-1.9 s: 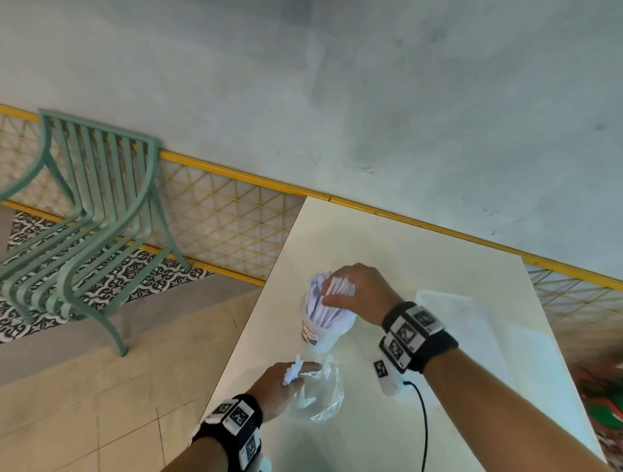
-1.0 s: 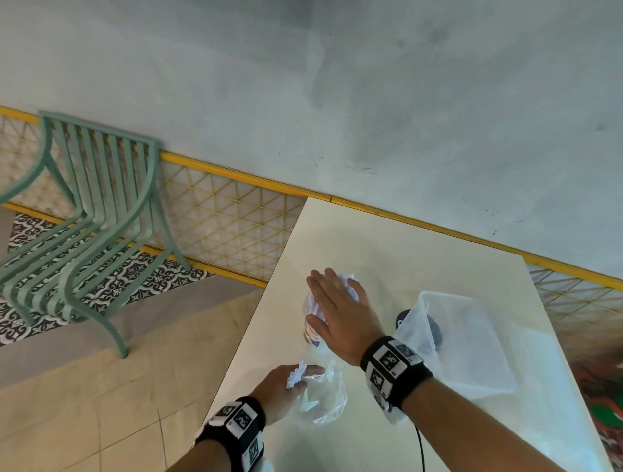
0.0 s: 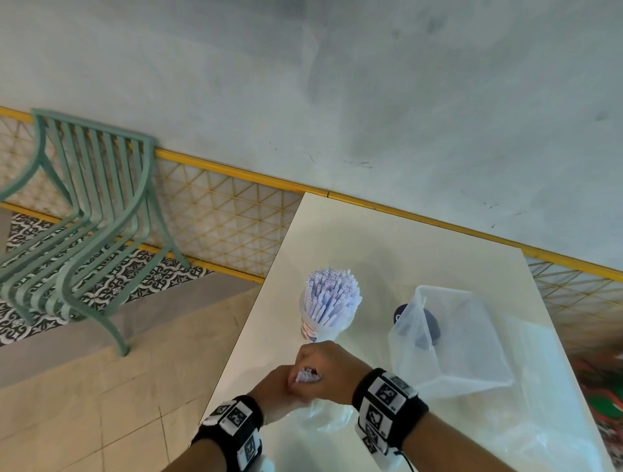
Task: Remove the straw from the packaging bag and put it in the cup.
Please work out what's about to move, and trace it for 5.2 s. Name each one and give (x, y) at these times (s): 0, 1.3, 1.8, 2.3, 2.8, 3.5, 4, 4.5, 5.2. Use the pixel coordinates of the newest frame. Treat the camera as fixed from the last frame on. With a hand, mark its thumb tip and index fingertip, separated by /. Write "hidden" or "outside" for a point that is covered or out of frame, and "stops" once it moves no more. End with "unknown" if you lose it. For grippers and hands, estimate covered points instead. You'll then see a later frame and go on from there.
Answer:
empty clear plastic bag: (326, 414) (334, 392) stops
small bunch of white paper-wrapped straws: (307, 376) (338, 290) hidden hidden hidden hidden hidden hidden hidden
left hand: (312, 403)/(315, 396) (342, 323)/(310, 276) (344, 321)/(319, 277) (342, 320)/(319, 281) (339, 321)/(318, 280) (339, 316)/(317, 278) (338, 325)/(319, 286) (342, 322)/(315, 281) (337, 325)/(308, 281)
right hand: (291, 386)/(291, 382) (322, 310)/(327, 286) (314, 293)/(313, 265) (314, 271)/(307, 255) (327, 273)/(321, 268) (303, 307)/(307, 276) (308, 307)/(304, 295) (295, 282)/(299, 270) (319, 361)/(328, 338)

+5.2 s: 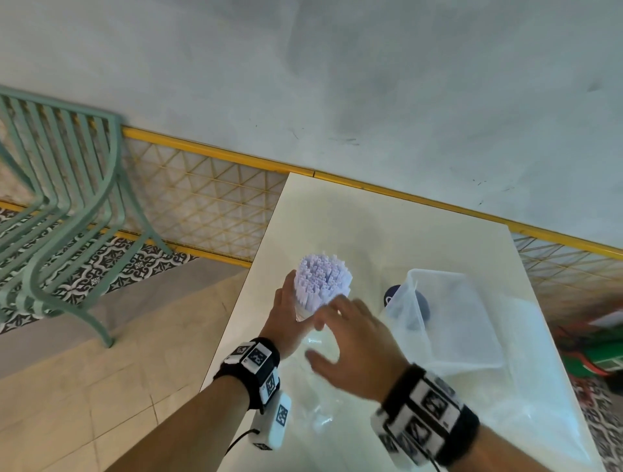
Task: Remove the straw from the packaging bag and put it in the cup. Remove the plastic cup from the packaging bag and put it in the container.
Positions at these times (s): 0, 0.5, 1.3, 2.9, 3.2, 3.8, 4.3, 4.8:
empty clear plastic bag: (317, 391) (322, 390) hidden (500, 449) stops
plastic bag of clear straws: (535, 375) (535, 375) (535, 375) hidden hidden outside (618, 442) (603, 411)
left hand: (328, 314)/(295, 269) (318, 397)/(307, 341) unknown
right hand: (310, 355)/(318, 330) (343, 371)/(315, 360) unknown

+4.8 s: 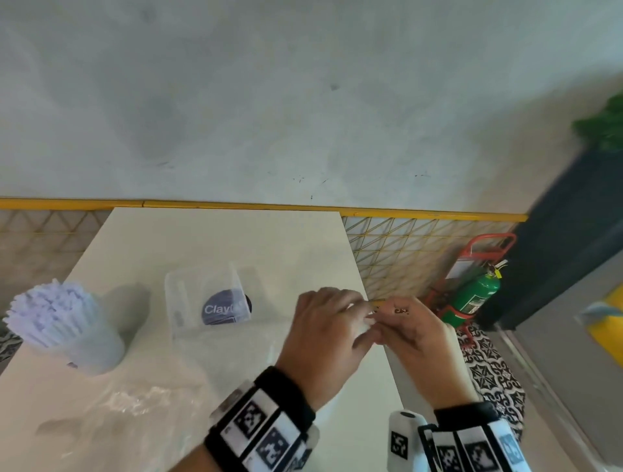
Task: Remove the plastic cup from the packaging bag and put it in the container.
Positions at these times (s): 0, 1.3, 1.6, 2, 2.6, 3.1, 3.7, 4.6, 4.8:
plastic bag of clear straws: (258, 350) (341, 349) (344, 344) (339, 346) (341, 345) (338, 351) (335, 379) (332, 359) (334, 358)
left hand: (377, 336)/(373, 321) (312, 314)/(315, 322) (291, 322)/(319, 302) (293, 342)/(313, 297) (306, 352)/(317, 280) (298, 364)/(319, 298) (290, 371)/(327, 340) (305, 394)/(303, 335) (317, 390)/(306, 344)
right hand: (375, 329)/(381, 320) (365, 314)/(366, 313) (373, 335)/(354, 330) (354, 314)/(354, 320) (357, 313)/(373, 344) (384, 362)/(355, 311) (369, 371)/(348, 342) (373, 388)/(367, 343) (363, 401)/(364, 354)

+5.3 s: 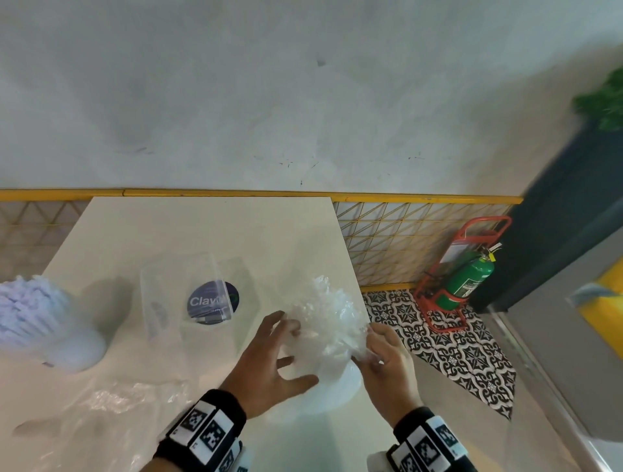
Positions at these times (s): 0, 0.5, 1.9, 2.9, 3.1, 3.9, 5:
plastic bag of clear straws: (326, 341) (322, 331) (323, 339) (331, 352) (333, 352) (330, 331) (17, 412)
left hand: (319, 381)/(306, 339) (305, 367)/(284, 364) (319, 383)/(292, 322) (320, 395)/(315, 307) (323, 392)/(311, 307) (335, 388)/(309, 309) outside/(21, 407)
right hand: (352, 352)/(369, 360) (334, 372)/(353, 377) (363, 355)/(356, 324) (360, 327)/(331, 312) (363, 335)/(338, 311) (329, 383)/(336, 350) outside/(51, 365)

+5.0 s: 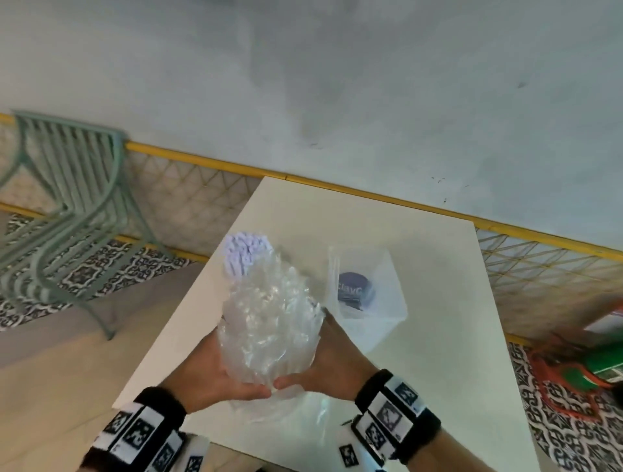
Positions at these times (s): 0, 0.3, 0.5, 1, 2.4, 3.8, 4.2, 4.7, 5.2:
plastic bag of clear straws: (270, 329) (257, 336) (264, 333) (259, 320) (256, 315) (256, 316) (265, 320) (264, 324) (265, 325)
bunch of clear wrapped straws: hidden hidden hidden hidden (284, 335) (303, 287) (401, 198) (356, 282) (356, 282)
left hand: (273, 403)/(264, 326) (261, 387)/(245, 339) (259, 379)/(241, 345) (264, 370)/(239, 319) (265, 365)/(239, 312) (261, 362)/(241, 312) (262, 364)/(236, 318) (263, 364)/(238, 328) (264, 364)/(238, 336)
right hand: (271, 386)/(289, 303) (262, 388)/(283, 308) (279, 385)/(300, 306) (269, 358)/(284, 334) (255, 344)/(268, 318) (264, 298)/(279, 295) (344, 206)/(356, 190) (344, 259)/(378, 230) (382, 302)/(374, 314)

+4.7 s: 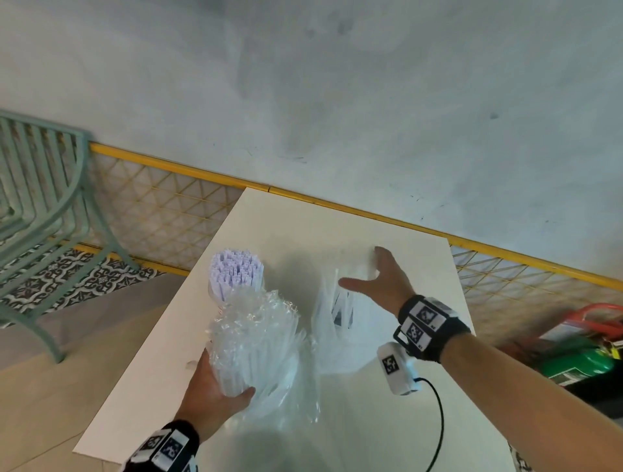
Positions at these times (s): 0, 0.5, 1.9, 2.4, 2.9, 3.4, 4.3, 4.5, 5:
plastic bag of clear straws: (254, 348) (254, 349) (255, 346) (258, 345) (270, 341) (271, 335) (264, 330) stops
translucent plastic container: (358, 323) (355, 321) (354, 328) (358, 328) (370, 328) (380, 326) stops
bunch of clear wrapped straws: (349, 304) (349, 304) (348, 300) (346, 308) (368, 307) (374, 310) stops
left hand: (254, 392)/(225, 353) (255, 392)/(223, 361) (259, 391)/(215, 354) (257, 391)/(219, 345) (265, 383)/(239, 333) (266, 380)/(249, 336) (266, 384)/(248, 359) (270, 385)/(251, 350) (269, 387)/(248, 361)
right hand: (340, 281)/(371, 250) (376, 323)/(367, 335) (370, 347)/(343, 339) (341, 285)/(347, 267) (403, 313)/(400, 298) (297, 341)/(314, 301) (289, 333)/(298, 328) (289, 335)/(305, 331) (291, 328)/(301, 330)

